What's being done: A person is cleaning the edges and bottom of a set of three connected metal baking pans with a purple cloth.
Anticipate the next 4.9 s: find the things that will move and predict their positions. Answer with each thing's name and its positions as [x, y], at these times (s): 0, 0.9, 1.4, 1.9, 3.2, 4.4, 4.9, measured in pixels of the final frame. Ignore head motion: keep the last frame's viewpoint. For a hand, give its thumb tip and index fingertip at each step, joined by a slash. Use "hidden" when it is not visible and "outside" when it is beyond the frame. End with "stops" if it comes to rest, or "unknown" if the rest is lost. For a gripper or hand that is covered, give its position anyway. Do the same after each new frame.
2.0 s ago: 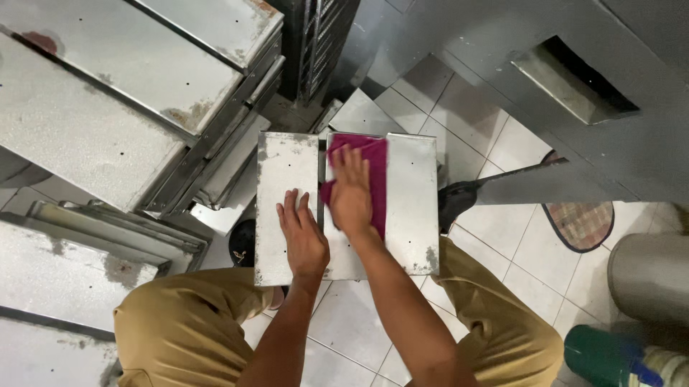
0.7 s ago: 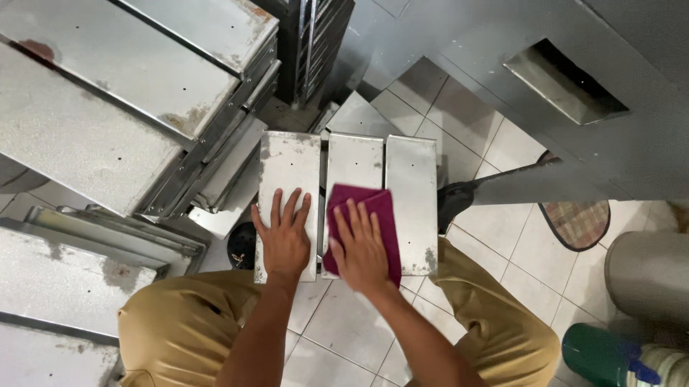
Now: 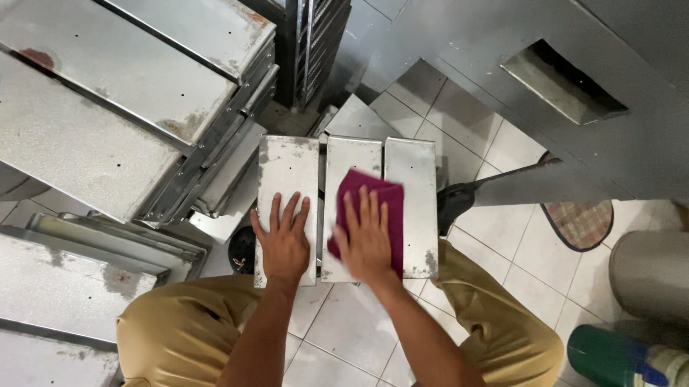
purple cloth: [368, 220] [361, 184] [353, 178] [366, 185] [355, 174] [357, 184] [363, 223]
right hand: [332, 226]/[345, 195] [339, 179]/[350, 153] [335, 172]/[331, 155] [358, 177]/[360, 152] [341, 171]/[335, 144] [334, 183]/[340, 154] [337, 223]/[350, 194]

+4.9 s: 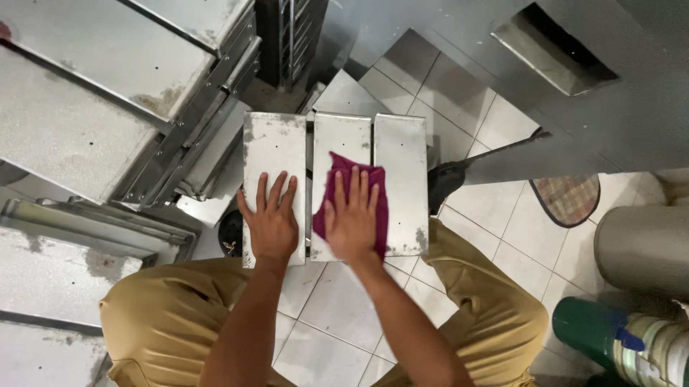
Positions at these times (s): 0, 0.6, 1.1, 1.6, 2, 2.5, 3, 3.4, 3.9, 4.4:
purple cloth: [351, 202] [342, 224] [340, 174] [362, 158] [368, 156] [372, 158] [392, 165] [354, 156] [395, 143] [400, 148]
right hand: [325, 202]/[337, 172] [312, 247]/[310, 212] [301, 189]/[316, 152] [325, 157]/[357, 129] [331, 147]/[370, 126] [342, 153]/[367, 126] [365, 173]/[379, 141] [311, 173]/[340, 138] [352, 139]/[388, 122] [364, 144]/[395, 127]

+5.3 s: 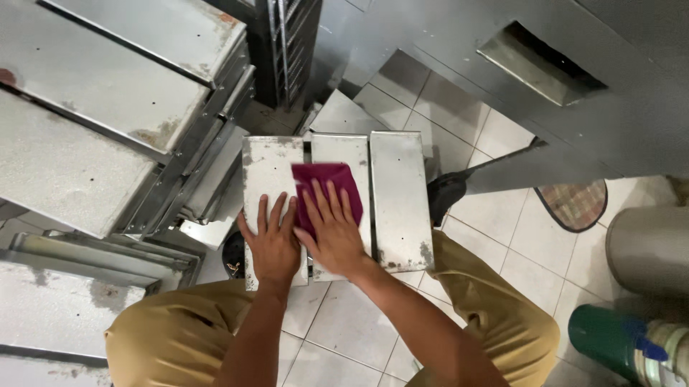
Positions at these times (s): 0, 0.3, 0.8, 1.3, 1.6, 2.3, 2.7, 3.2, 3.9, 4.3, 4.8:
purple cloth: [326, 202] [350, 169] [337, 223] [347, 172] [345, 239] [395, 165] [414, 232] [371, 237] [291, 232] [262, 174] [280, 172]
left hand: [291, 224]/[295, 200] [290, 223]/[295, 199] [290, 223]/[295, 200] [290, 224]/[296, 199] [289, 226]/[295, 198] [289, 224]/[298, 199] [292, 224]/[300, 199] [290, 225]/[299, 201] [345, 246]/[322, 215] [296, 170]/[275, 144] [315, 163]/[298, 142]
right hand: [295, 231]/[303, 191] [315, 181]/[338, 151] [303, 245]/[313, 210] [313, 177]/[336, 149] [323, 271]/[324, 232] [369, 168]/[385, 142] [394, 240]/[399, 212] [347, 247]/[349, 223] [375, 194]/[376, 167] [358, 205]/[382, 176] [358, 205]/[381, 176]

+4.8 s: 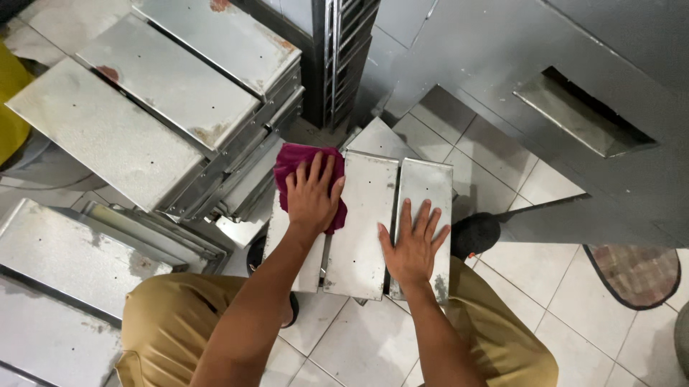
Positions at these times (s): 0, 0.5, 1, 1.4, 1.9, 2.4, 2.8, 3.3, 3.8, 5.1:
purple cloth: [310, 183] [326, 187] [308, 182] [318, 185] [311, 187] [303, 186] [297, 247] [290, 244] [305, 218] [304, 266]
left hand: [343, 179]/[332, 158] [340, 190]/[340, 169] [337, 179]/[329, 154] [343, 181]/[338, 160] [339, 187]/[334, 161] [327, 182]/[319, 157] [324, 255]/[324, 225] [315, 250]/[310, 221] [330, 226]/[331, 198] [322, 260]/[297, 242]
right hand: [379, 226]/[407, 202] [380, 225]/[408, 201] [381, 225]/[409, 201] [381, 225]/[409, 201] [381, 225]/[409, 201] [381, 225]/[409, 201] [380, 226]/[407, 202] [375, 227]/[406, 202] [374, 226]/[406, 202] [431, 221]/[453, 234]

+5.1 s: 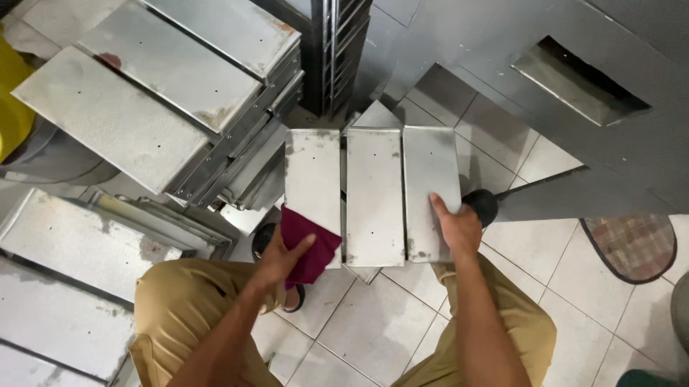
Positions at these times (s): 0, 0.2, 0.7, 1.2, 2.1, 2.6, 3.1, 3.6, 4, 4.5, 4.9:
purple cloth: [309, 243] [308, 248] [333, 221] [320, 143] [328, 142] [332, 187] [308, 225] [332, 248] [334, 264] [370, 225] [363, 161]
set of three connected metal baking pans: [374, 198] [378, 190] [372, 190] [365, 184] [371, 187] [367, 184] [364, 183] [374, 188] [372, 185] [378, 182] [377, 182]
left hand: [327, 235]/[301, 222] [305, 233]/[298, 227] [323, 210]/[324, 215] [293, 217]/[296, 202] [291, 202]/[296, 207] [308, 171]/[295, 165] [314, 156]/[299, 162] [326, 198]/[317, 190] [333, 201]/[314, 182] [360, 205]/[333, 178] [343, 199]/[332, 177]
right hand: [431, 198]/[453, 211] [435, 188]/[459, 186] [327, 242]/[326, 217] [311, 161]/[306, 141] [322, 161]/[318, 139] [315, 210]/[317, 193] [301, 242]/[302, 229] [326, 245]/[326, 259] [315, 278]/[318, 270] [352, 242]/[354, 217] [345, 178]/[346, 163]

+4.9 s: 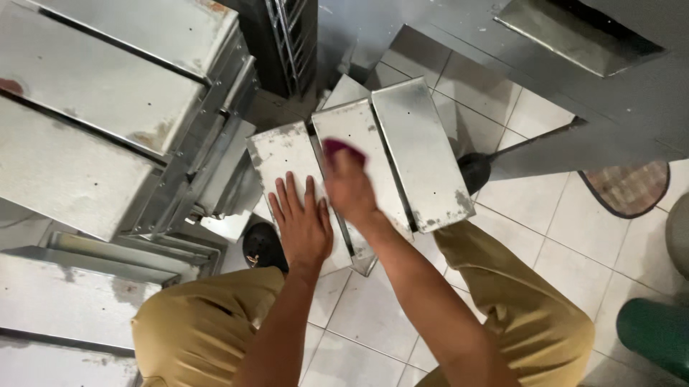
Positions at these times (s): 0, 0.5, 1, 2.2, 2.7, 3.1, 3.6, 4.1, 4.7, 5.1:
purple cloth: [342, 153] [331, 141] [388, 113] [286, 137] [308, 132] [301, 133] [317, 133] [276, 155] [302, 225] hidden
set of three connected metal baking pans: [361, 175] [365, 174] [367, 174] [363, 178] [361, 179] [361, 177] [363, 179] [358, 182] [355, 183] [347, 184]
left hand: [327, 201]/[310, 178] [353, 211]/[312, 176] [357, 208]/[314, 177] [308, 209]/[299, 197] [309, 210]/[300, 195] [309, 208]/[300, 195] [307, 209]/[301, 195] [279, 211]/[276, 199] [227, 207]/[227, 204] [270, 163]/[270, 152]
right hand: [325, 175]/[324, 157] [316, 165]/[312, 153] [368, 131]/[373, 108] [286, 167]/[270, 143] [303, 154]/[296, 130] [296, 159]/[282, 137] [305, 156]/[298, 134] [279, 183]/[260, 169] [309, 250]/[294, 242] [281, 195]/[276, 191]

